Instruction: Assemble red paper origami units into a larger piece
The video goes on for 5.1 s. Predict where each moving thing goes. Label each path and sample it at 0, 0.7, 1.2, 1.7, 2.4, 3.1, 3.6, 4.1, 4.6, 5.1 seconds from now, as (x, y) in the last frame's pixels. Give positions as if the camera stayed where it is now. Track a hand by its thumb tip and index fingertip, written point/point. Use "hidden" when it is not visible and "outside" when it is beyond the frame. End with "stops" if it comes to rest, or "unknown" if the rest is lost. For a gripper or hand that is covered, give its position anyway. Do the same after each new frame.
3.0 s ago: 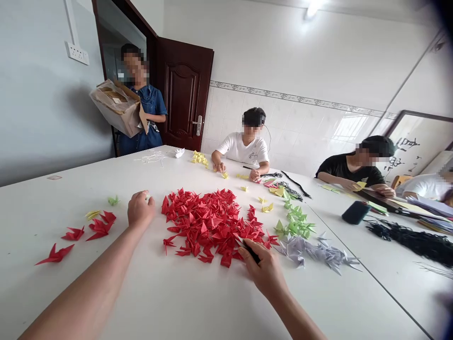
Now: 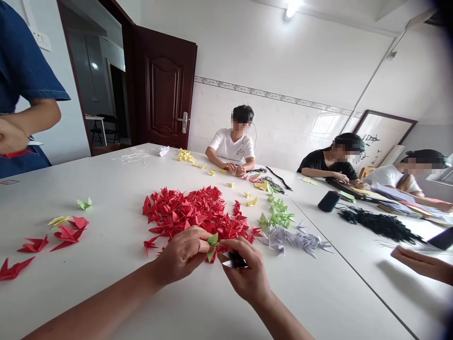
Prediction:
black thread snips: (235, 260) (236, 252) hidden hidden (245, 241) (228, 249) (229, 250) (229, 252) (229, 251) (232, 249)
green paper crane: (212, 245) (219, 242) (243, 233) (259, 228) hidden hidden hidden hidden hidden hidden
red paper crane: hidden hidden hidden hidden (103, 227) (209, 238) (210, 244) (210, 247) (210, 247) (207, 238)
left hand: (207, 249)/(214, 254) (208, 253)/(216, 248) (199, 244)/(209, 248) (87, 235)/(95, 223) (104, 231)/(111, 230) (201, 239)/(212, 229) (204, 245)/(216, 233) (206, 247)/(217, 237) (206, 248)/(215, 237) (205, 244)/(209, 232)
right hand: (223, 256)/(219, 247) (231, 247)/(224, 242) unknown

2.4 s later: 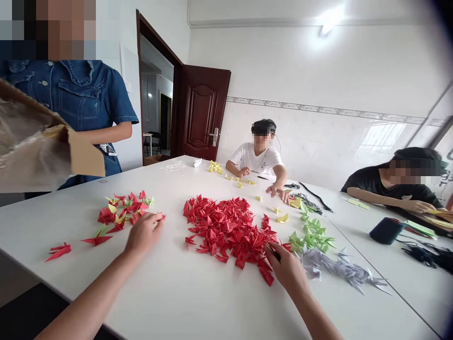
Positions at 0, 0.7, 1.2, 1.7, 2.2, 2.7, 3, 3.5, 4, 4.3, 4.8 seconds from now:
black thread snips: (275, 253) (258, 254) (259, 256) (259, 258) (259, 257) (263, 256) (265, 256) (281, 250) stops
red paper crane: (161, 218) (241, 241) (243, 246) (243, 249) (243, 248) (240, 241) hidden hidden hidden hidden hidden
left hand: (162, 222)/(165, 222) (234, 241)/(244, 234) (237, 246)/(248, 238) (239, 248)/(249, 241) (239, 249)/(247, 240) (238, 246)/(242, 235) (231, 239)/(235, 236) (217, 225)/(222, 224) (202, 218)/(212, 216) (180, 209)/(184, 205) (152, 208)/(154, 203)
right hand: (268, 247)/(267, 246) (252, 253)/(248, 246) (253, 253)/(248, 248) (253, 254)/(247, 248) (253, 253)/(247, 248) (256, 252)/(252, 246) (257, 256)/(257, 248) (268, 246)/(272, 241) (278, 248)/(277, 248) (271, 250)/(272, 249) (274, 249)/(274, 252)

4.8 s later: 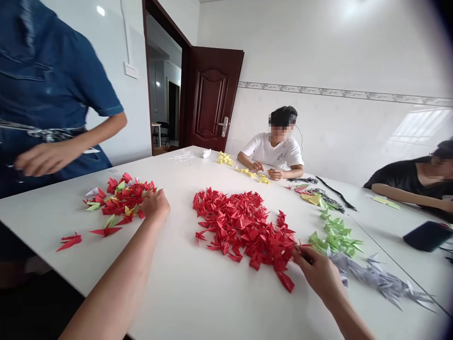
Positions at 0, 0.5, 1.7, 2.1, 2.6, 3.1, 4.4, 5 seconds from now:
black thread snips: (304, 254) (306, 255) (277, 262) (277, 261) (283, 258) (310, 247) (299, 254) (303, 258)
red paper crane: hidden (169, 200) (260, 244) (260, 245) (257, 240) hidden hidden hidden
left hand: (162, 199)/(164, 194) (171, 198)/(172, 197) (258, 247)/(255, 245) (256, 249)/(255, 248) (249, 242)/(252, 242) (235, 227)/(242, 228) (217, 208)/(222, 209) (162, 209)/(167, 200)
right hand: (293, 249)/(293, 252) (293, 249)/(293, 255) (271, 258)/(264, 255) (271, 259)/(264, 258) (277, 254)/(268, 249) (299, 238)/(299, 240) (292, 247)/(295, 245) (290, 250)/(292, 246)

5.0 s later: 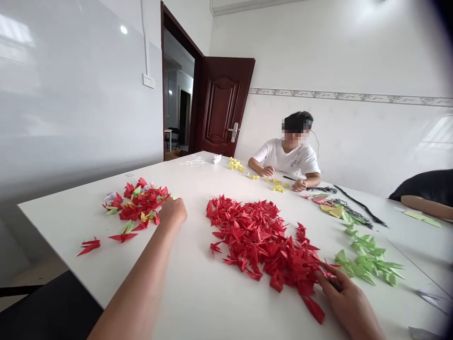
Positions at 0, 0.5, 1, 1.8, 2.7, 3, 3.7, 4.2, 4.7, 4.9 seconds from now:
black thread snips: (331, 278) (332, 275) (331, 272) (311, 282) (304, 288) (301, 285) (302, 285) (307, 282) (315, 283) (316, 279)
red paper crane: hidden hidden hidden (296, 271) (284, 274) (284, 272) (288, 272) (287, 262) hidden hidden
left hand: (178, 215)/(182, 206) (177, 218)/(180, 211) (184, 211)/(185, 207) (289, 280)/(299, 292) (276, 267)/(288, 244) (275, 267)/(292, 247) (279, 271)/(295, 253) (274, 262)/(286, 243) (261, 245)/(264, 234) (256, 243)/(259, 238)
right hand: (315, 268)/(316, 262) (317, 266)/(317, 262) (316, 264)/(312, 262) (293, 271)/(286, 279) (292, 284)/(282, 271) (291, 277)/(281, 276) (290, 275)/(289, 288) (296, 273)/(286, 274) (302, 277)/(298, 265) (302, 279)/(299, 267)

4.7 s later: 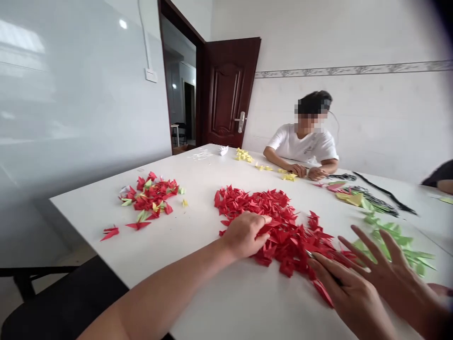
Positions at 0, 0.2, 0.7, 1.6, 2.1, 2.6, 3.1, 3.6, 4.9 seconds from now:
black thread snips: (326, 270) (327, 267) (326, 263) (329, 260) (315, 277) (321, 277) (328, 281) (322, 277) (317, 269)
yellow paper crane: (184, 203) (184, 203) (184, 203) (252, 212) (295, 260) (299, 257) (296, 248) (300, 253) (302, 251)
left hand: (267, 232)/(271, 222) (262, 231)/(265, 226) (214, 194)/(217, 193) (254, 213)/(258, 202) (287, 264)/(307, 239) (297, 271)/(303, 235) (282, 248)/(292, 232) (284, 250)/(296, 236) (279, 248)/(292, 233)
right hand: (311, 264)/(307, 253) (311, 266)/(308, 254) (311, 256)/(311, 252) (316, 250)/(312, 257) (301, 272)/(292, 261) (306, 269)/(298, 266) (308, 273)/(299, 263) (305, 269)/(294, 266) (307, 263)/(296, 265)

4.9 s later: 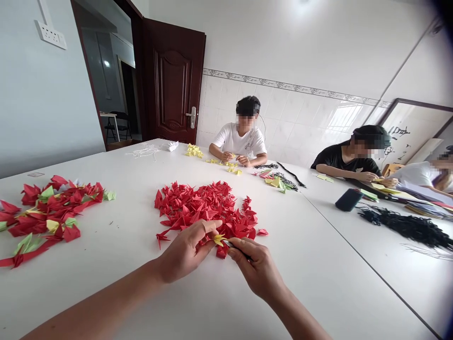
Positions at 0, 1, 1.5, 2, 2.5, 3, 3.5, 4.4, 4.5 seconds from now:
black thread snips: (239, 250) (283, 238) (298, 234) (296, 223) (245, 248) (239, 254) stops
yellow paper crane: (219, 240) (270, 234) (285, 232) stops
light green paper crane: (110, 195) (110, 195) (117, 192) (182, 193) (215, 230) (218, 238) (217, 236) (218, 244) (218, 246)
left hand: (210, 241)/(220, 223) (141, 198)/(150, 191) (118, 194)/(121, 194) (178, 197)/(180, 192) (209, 238)/(222, 222) (214, 250)/(228, 240) (214, 249)/(229, 239) (212, 250)/(223, 228) (213, 251)/(225, 229)

